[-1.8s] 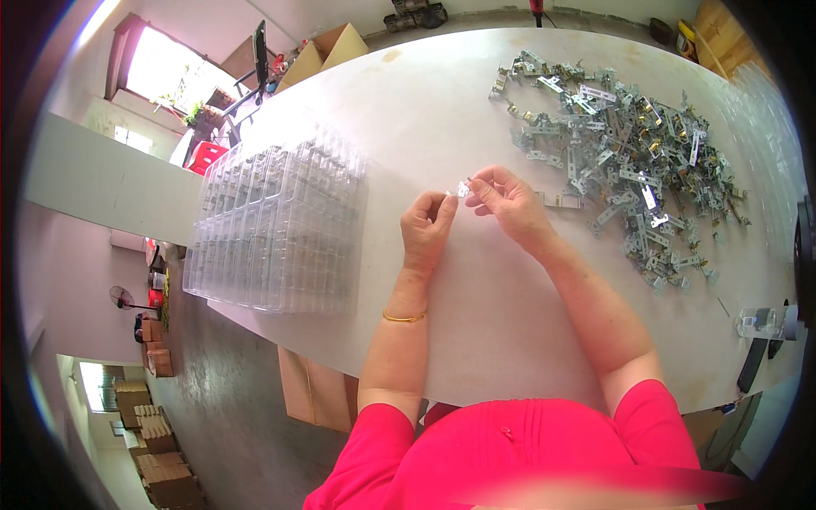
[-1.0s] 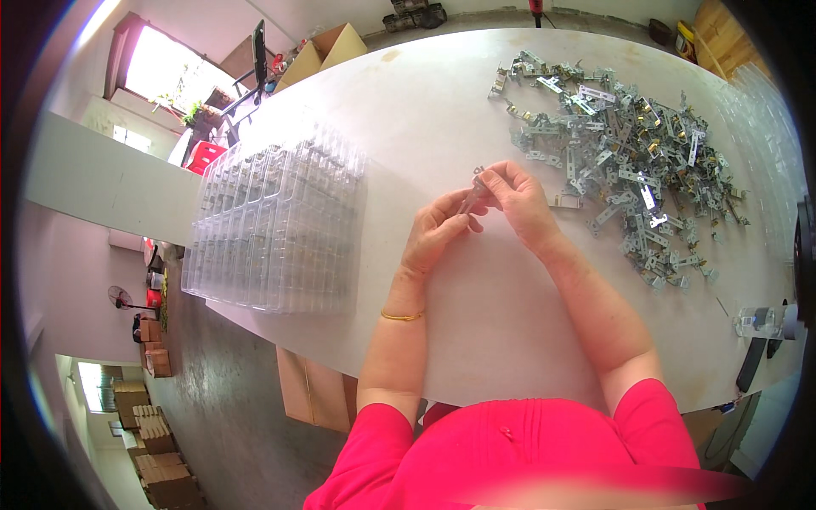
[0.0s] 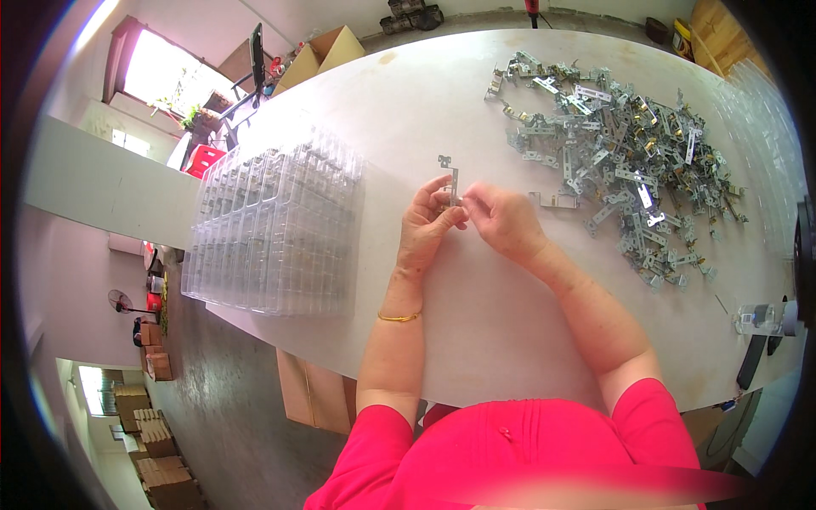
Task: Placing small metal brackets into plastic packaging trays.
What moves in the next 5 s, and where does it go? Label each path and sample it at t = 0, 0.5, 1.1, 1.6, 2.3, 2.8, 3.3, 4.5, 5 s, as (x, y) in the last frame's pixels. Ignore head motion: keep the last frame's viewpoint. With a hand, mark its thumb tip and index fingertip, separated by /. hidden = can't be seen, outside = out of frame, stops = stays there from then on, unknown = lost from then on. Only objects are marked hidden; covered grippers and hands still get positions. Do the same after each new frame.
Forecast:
small metal bracket: (453, 184) (455, 182) (464, 195) (467, 203) (478, 198) (450, 180) (390, 164) (269, 240) (268, 244)
thin metal pin tool: (460, 199) (458, 203) (474, 177) (470, 176) (491, 171) (492, 171) (483, 178) (476, 181) (478, 183)
left hand: (462, 209)/(451, 178) (463, 210)/(452, 178) (457, 218)/(465, 194) (464, 216)/(467, 199) (478, 206)/(472, 197) (453, 188)/(446, 182) (397, 182)/(385, 174) (269, 246)/(261, 247) (273, 246)/(267, 251)
right hand: (470, 201)/(474, 203) (470, 203)/(474, 206) (477, 181)/(476, 181) (478, 179)/(475, 183) (495, 174)/(492, 179) (495, 177)/(492, 178) (485, 181)/(484, 185) (480, 185)/(480, 188) (481, 188)/(481, 190)

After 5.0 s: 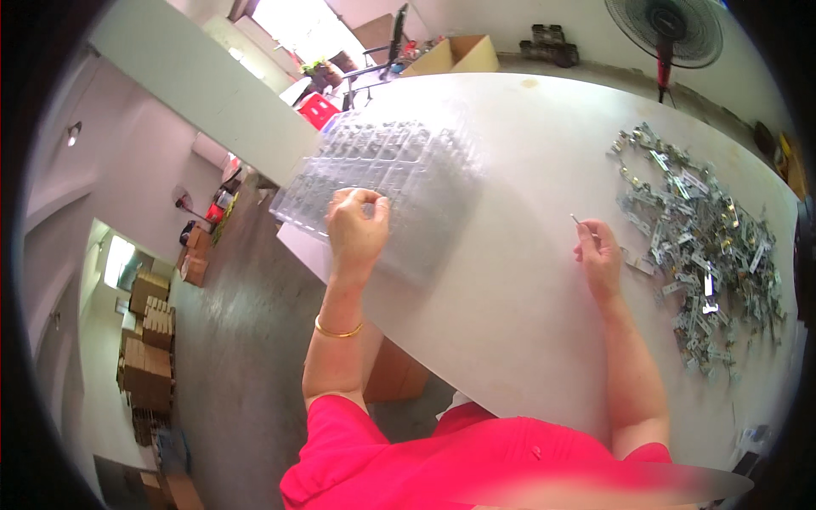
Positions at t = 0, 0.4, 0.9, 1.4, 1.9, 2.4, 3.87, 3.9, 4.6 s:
small metal bracket: (637, 263) (637, 263) (637, 263) (634, 266) (630, 261) (609, 194) (568, 225) (567, 225) (561, 215)
thin metal pin tool: (576, 221) (527, 245) (514, 256) (512, 256) hidden hidden (579, 218) (577, 218) (591, 212)
left hand: (386, 203)/(377, 204) (516, 223)/(518, 214) (625, 261)/(631, 253) (613, 261)/(621, 256) (612, 262)/(618, 250) (604, 200)/(601, 204) (559, 223)/(559, 229) (561, 224)/(560, 230) (551, 214)/(556, 222)
right hand: (577, 226)/(576, 228) (535, 250)/(536, 246) (522, 267)/(534, 264) (523, 271)/(527, 262) (522, 261)/(522, 257) (527, 263)/(527, 259) (581, 227)/(580, 223) (582, 228)/(580, 223) (592, 219)/(590, 223)

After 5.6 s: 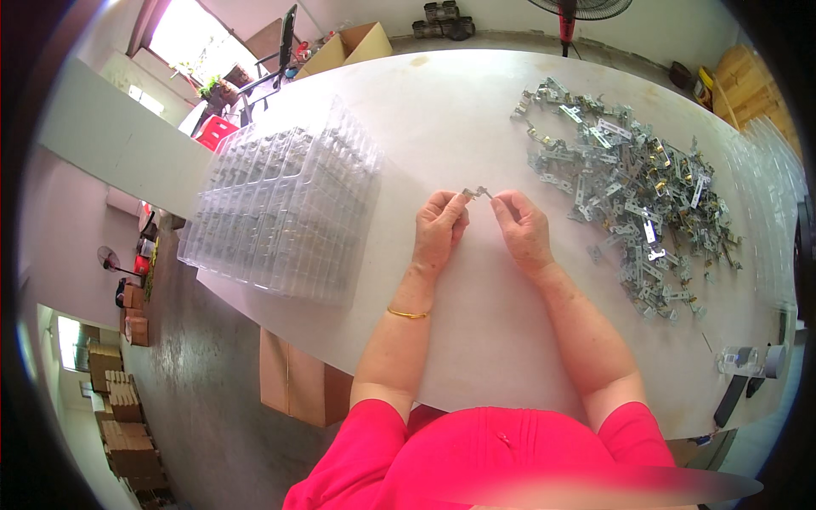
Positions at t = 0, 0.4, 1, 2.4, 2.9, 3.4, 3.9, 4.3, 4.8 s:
small metal bracket: (472, 194) (479, 199) (490, 207) (465, 209) (464, 197) (452, 193) (463, 196) (464, 199) (475, 206)
left hand: (461, 195)/(465, 202) (471, 200)/(473, 208) (483, 206)/(483, 213) (431, 188)/(469, 212) (453, 198)/(464, 184) (445, 192)/(464, 199) (451, 194)/(467, 207) (453, 196)/(468, 209) (469, 204)/(478, 215)
right hand: (496, 202)/(497, 205) (497, 202)/(498, 200) (507, 199)/(493, 195) (486, 205)/(485, 204) (497, 192)/(490, 194) (485, 200)/(481, 202) (485, 200)/(482, 200) stops

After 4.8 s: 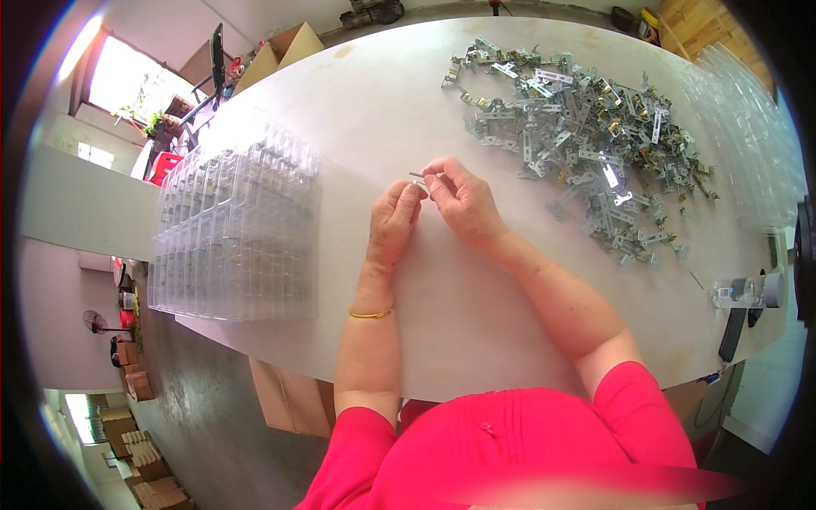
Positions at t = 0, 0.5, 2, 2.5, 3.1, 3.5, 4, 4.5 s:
small metal bracket: (418, 186) (401, 185) (426, 190) (434, 193) (422, 191) (432, 178) (434, 177) (412, 164)
thin metal pin tool: (417, 175) (434, 157) (418, 173) (424, 175) (430, 168) (437, 154) (443, 152) (417, 177)
left hand: (412, 185)/(425, 195) (391, 180)/(412, 192) (413, 188)/(425, 199) (433, 199)/(434, 203) (430, 190)/(431, 184) (417, 194)/(425, 173) (429, 204)/(434, 173) (418, 192)/(406, 161)
right hand: (432, 181)/(430, 177) (439, 164)/(441, 163) (441, 179)/(430, 176) (429, 178)/(428, 182) (435, 171)/(434, 175) (446, 158)/(442, 162) (446, 156)/(445, 160) (432, 182)/(436, 184)

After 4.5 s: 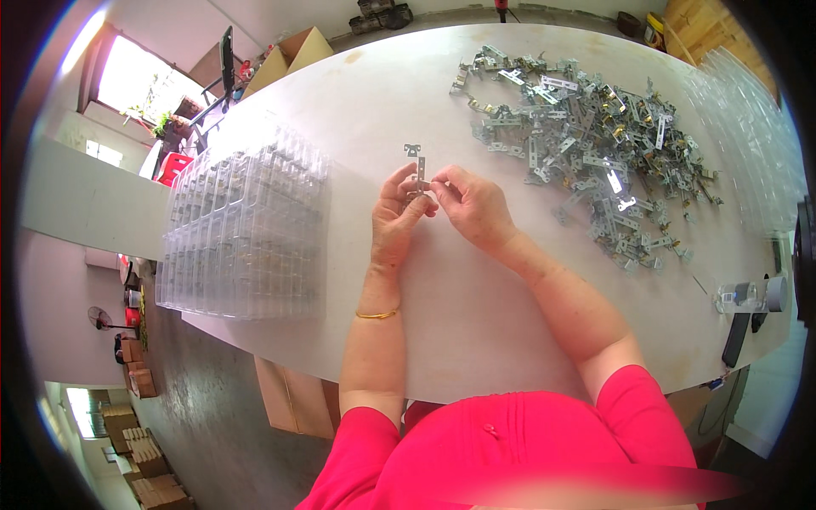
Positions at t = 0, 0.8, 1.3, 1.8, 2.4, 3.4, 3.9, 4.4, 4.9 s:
small metal bracket: (420, 170) (421, 170) (436, 181) (447, 176) (427, 166) (248, 146) (253, 152) hidden hidden
thin metal pin tool: (425, 182) (427, 186) (440, 160) (455, 158) (463, 151) (449, 165) stops
left hand: (425, 197)/(414, 166) (426, 199)/(416, 167) (426, 208)/(433, 177) (443, 196)/(435, 188) (423, 183)/(419, 179) (244, 148)/(237, 159) (250, 156)/(245, 164) (273, 162)/(266, 158) (346, 206)/(336, 189)
right hand: (439, 187)/(443, 189) (435, 193)/(439, 195) (448, 161)/(445, 168) (460, 160)/(457, 167) (468, 154)/(465, 160) (453, 168)/(455, 177) stops

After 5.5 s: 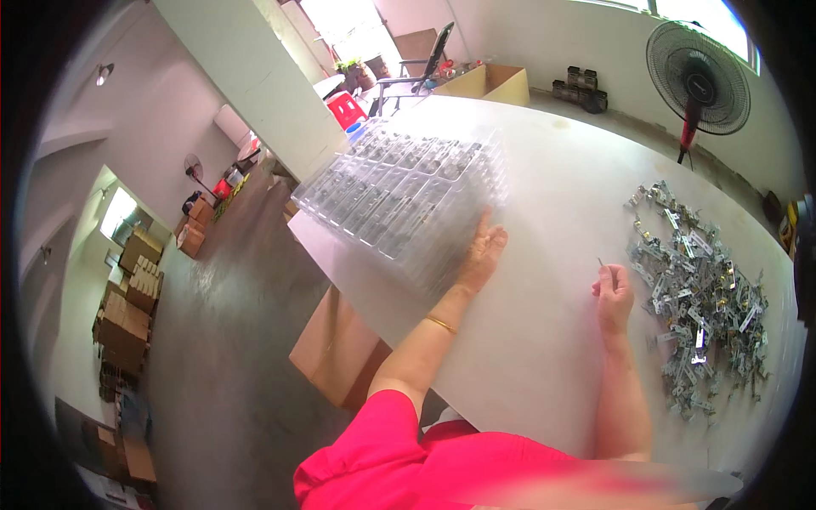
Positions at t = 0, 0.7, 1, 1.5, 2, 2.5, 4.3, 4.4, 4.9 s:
thin metal pin tool: (602, 264) (606, 267) (608, 267) (610, 271) (611, 275) (612, 277) hidden hidden hidden
stack of filled clear plastic trays: (404, 204) (400, 199) (395, 195) (368, 185) (353, 174) (349, 168) (364, 196) stops
left hand: (504, 234)/(486, 207) (505, 232)/(489, 203) (493, 225)/(480, 198) (440, 197)/(439, 183) (410, 186)/(410, 175) (401, 182)/(401, 171) (596, 290)/(598, 303) (591, 289)/(591, 302) (592, 298)/(592, 310)
right hand: (604, 266)/(601, 273) (609, 270)/(605, 275) (611, 271)/(607, 276) (612, 274)/(611, 279) (615, 278)/(613, 284) (615, 282)/(614, 286) (720, 295)/(720, 296) (791, 292)/(790, 293) unknown

